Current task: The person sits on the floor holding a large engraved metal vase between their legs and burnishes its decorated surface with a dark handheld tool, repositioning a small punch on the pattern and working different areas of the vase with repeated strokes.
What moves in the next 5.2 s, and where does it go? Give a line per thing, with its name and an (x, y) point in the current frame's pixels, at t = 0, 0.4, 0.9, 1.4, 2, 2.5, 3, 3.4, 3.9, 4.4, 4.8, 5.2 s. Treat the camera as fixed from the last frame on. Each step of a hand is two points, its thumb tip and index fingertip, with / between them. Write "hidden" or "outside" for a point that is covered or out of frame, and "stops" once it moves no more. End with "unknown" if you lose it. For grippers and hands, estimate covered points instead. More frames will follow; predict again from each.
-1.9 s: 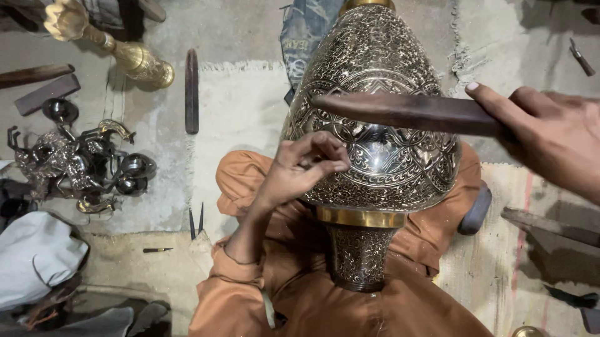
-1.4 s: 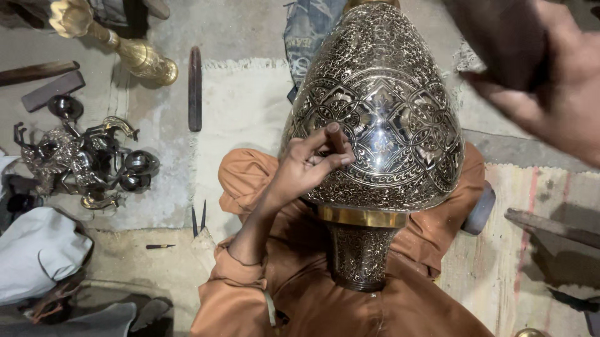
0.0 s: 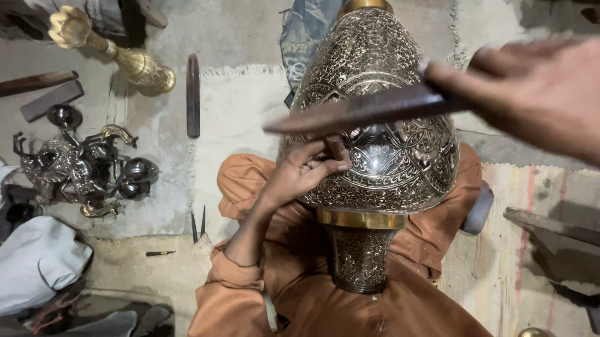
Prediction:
dark wooden striking stick: (375, 109) (423, 55) (377, 117) (538, 35) (530, 43) (438, 105) (455, 113) (413, 122) (404, 134) (418, 106) (448, 71) (560, 42)
small brown-handled engraving punch: (337, 148) (336, 149) (336, 153) (338, 147) (340, 147) (345, 152) (350, 154) (352, 158) (353, 161) (351, 152) (348, 152) (349, 147)
left hand: (345, 166)/(347, 157) (341, 166)/(346, 155) (343, 164)/(346, 161) (342, 166)/(346, 157) (337, 165)/(348, 147) (341, 165)/(352, 151) (341, 163)/(360, 149) (343, 169)/(362, 156) (346, 171)/(368, 148) (344, 169)/(354, 161) (344, 167)/(360, 148) (345, 167)/(356, 156)
right hand: (481, 94)/(442, 67) (480, 97)/(471, 36) (489, 102)/(444, 78) (475, 85)/(501, 38) (471, 107)/(492, 70) (475, 134)/(461, 97) (468, 142)/(485, 81) (469, 133)/(472, 97) (486, 134)/(462, 102) (491, 122)/(499, 101) (483, 108)/(493, 64) (489, 113)/(490, 69)

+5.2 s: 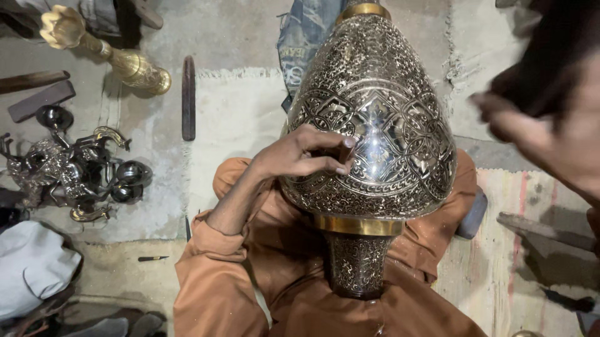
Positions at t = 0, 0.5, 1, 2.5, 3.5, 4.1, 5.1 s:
dark wooden striking stick: (553, 51) (403, 96) (410, 89) (393, 91) (399, 83) (510, 83) (542, 124)
small brown-handled engraving punch: (346, 151) (342, 151) (329, 138) (329, 143) (330, 148) (234, 128) (355, 160)
left hand: (342, 170)/(352, 160) (338, 166)/(350, 157) (339, 159)/(333, 152) (335, 162)/(337, 154) (334, 168)/(338, 161) (254, 137)/(244, 122) (369, 168)/(367, 160)
right hand: (484, 119)/(486, 76) (481, 118)/(473, 65) (494, 104)/(479, 63) (447, 111)/(428, 85) (437, 125)/(422, 76) (489, 151)/(514, 128) (513, 196)/(537, 160)

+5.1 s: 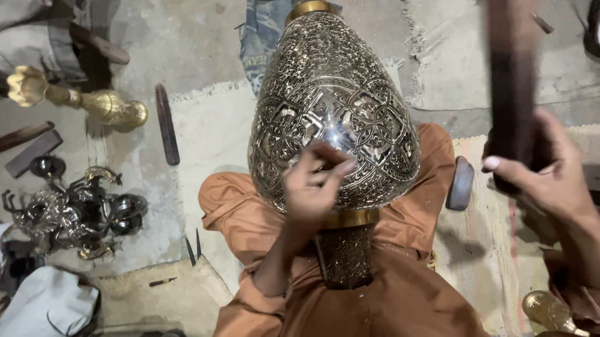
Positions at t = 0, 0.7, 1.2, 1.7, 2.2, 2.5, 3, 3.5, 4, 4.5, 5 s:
dark wooden striking stick: (512, 84) (510, 37) (403, 112) (406, 118) (554, 38) (429, 88) (428, 94) (485, 49) (414, 99) (408, 115) (446, 86)
small brown-handled engraving punch: (331, 155) (353, 145) (353, 147) (353, 152) (351, 148) (350, 148) (353, 149) (352, 148) (354, 148) (356, 150) (357, 145)
left hand: (346, 161)/(343, 153) (359, 151)/(358, 134) (362, 153)/(354, 141) (359, 156)/(359, 148) (361, 156)/(360, 148) (359, 156)/(358, 148) (362, 159)/(364, 151) (362, 158)/(359, 148) (363, 157)/(358, 146) (364, 157)/(361, 143) (364, 158)/(364, 139)
right hand: (496, 161)/(515, 120) (535, 109)/(538, 47) (518, 104)/(482, 60) (507, 110)/(460, 69) (507, 104)/(484, 51) (506, 108)/(484, 65) (501, 105)/(471, 73) (505, 104)/(503, 44) (513, 110)/(493, 51) (510, 107)/(493, 72) (509, 120)/(486, 89)

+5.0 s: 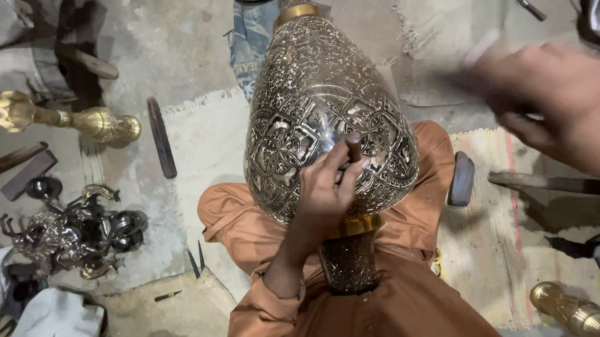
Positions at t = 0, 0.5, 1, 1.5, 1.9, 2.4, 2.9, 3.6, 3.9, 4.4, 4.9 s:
dark wooden striking stick: (441, 82) (540, 53) (469, 72) (418, 106) (422, 107) (456, 65) (416, 115) (357, 58) (351, 149) (358, 104) (383, 133)
small brown-handled engraving punch: (354, 148) (359, 146) (361, 145) (362, 146) (363, 148) (323, 152) (329, 165) (333, 169) (337, 177) (333, 167) (336, 168)
left hand: (362, 161)/(361, 142) (362, 160)/(361, 129) (364, 162)/(366, 133) (365, 159)/(368, 129) (364, 162)/(366, 131) (330, 161)/(327, 147) (343, 171)/(341, 165) stops
right hand: (507, 113)/(482, 83) (499, 94)/(536, 34) (505, 110)/(511, 74) (511, 117)/(501, 83) (517, 124)/(494, 83) (537, 110)/(549, 50) (504, 126)/(478, 90) (430, 133)/(416, 59) (454, 129)/(387, 97) (449, 131)/(422, 78) (491, 133)/(452, 96)

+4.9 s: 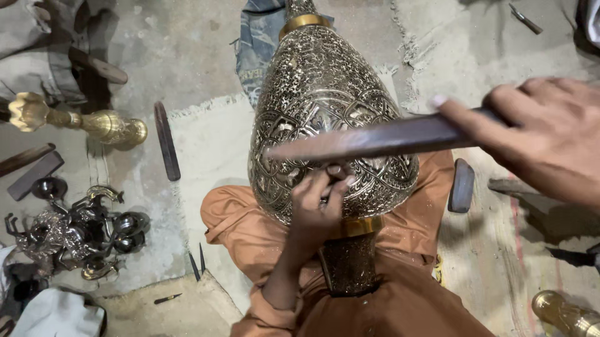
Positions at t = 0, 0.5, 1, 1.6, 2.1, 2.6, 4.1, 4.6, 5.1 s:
dark wooden striking stick: (384, 139) (509, 117) (481, 136) (463, 148) (509, 98) (418, 96) (365, 110) (395, 107) (325, 85)
small brown-handled engraving punch: (337, 172) (367, 129) (391, 141) (394, 144) (318, 125) (338, 147) (339, 148) (331, 159) (332, 162)
left hand: (346, 179)/(346, 172) (374, 154)/(380, 113) (379, 166)/(411, 132) (377, 168)/(412, 139) (339, 141)/(328, 111) (352, 150)/(348, 142) (349, 157)/(348, 147) (343, 165)/(332, 150) (348, 167)/(345, 160)
right hand: (490, 139)/(451, 103) (461, 195)/(476, 182) (463, 189)/(491, 167) (462, 190)/(481, 157) (501, 165)/(534, 128) (499, 120)/(474, 69) (466, 119)/(419, 84) (514, 97)/(454, 63) (486, 93)/(430, 67)

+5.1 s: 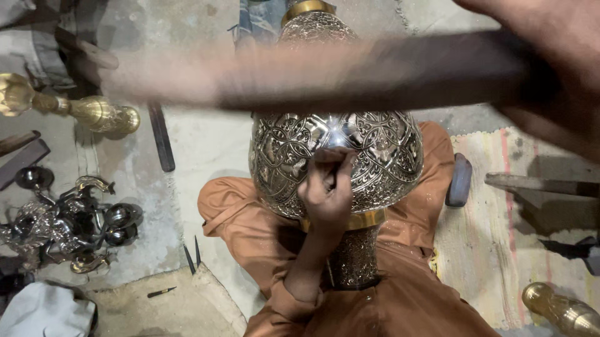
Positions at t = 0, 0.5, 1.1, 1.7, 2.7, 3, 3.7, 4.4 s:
dark wooden striking stick: (328, 75) (303, 97) (354, 110) (381, 92) (368, 91) (364, 100) (381, 109) (502, 40)
small brown-handled engraving punch: (332, 154) (332, 152) (330, 151) (332, 147) (331, 145) (332, 145) (338, 145) (340, 143)
left hand: (348, 160)/(345, 152) (349, 158)/(341, 150) (345, 160)/(343, 153) (345, 157)/(345, 153) (347, 155)/(345, 149) (346, 155)/(346, 145) (347, 155)/(347, 133) (349, 158)/(345, 130)
right hand: (490, 86)/(437, 58) (433, 124)/(397, 58) (456, 110)/(410, 75) (449, 113)/(415, 65) (446, 92)/(418, 32) (458, 103)/(421, 52) (482, 114)/(429, 76) (454, 98)/(472, 53)

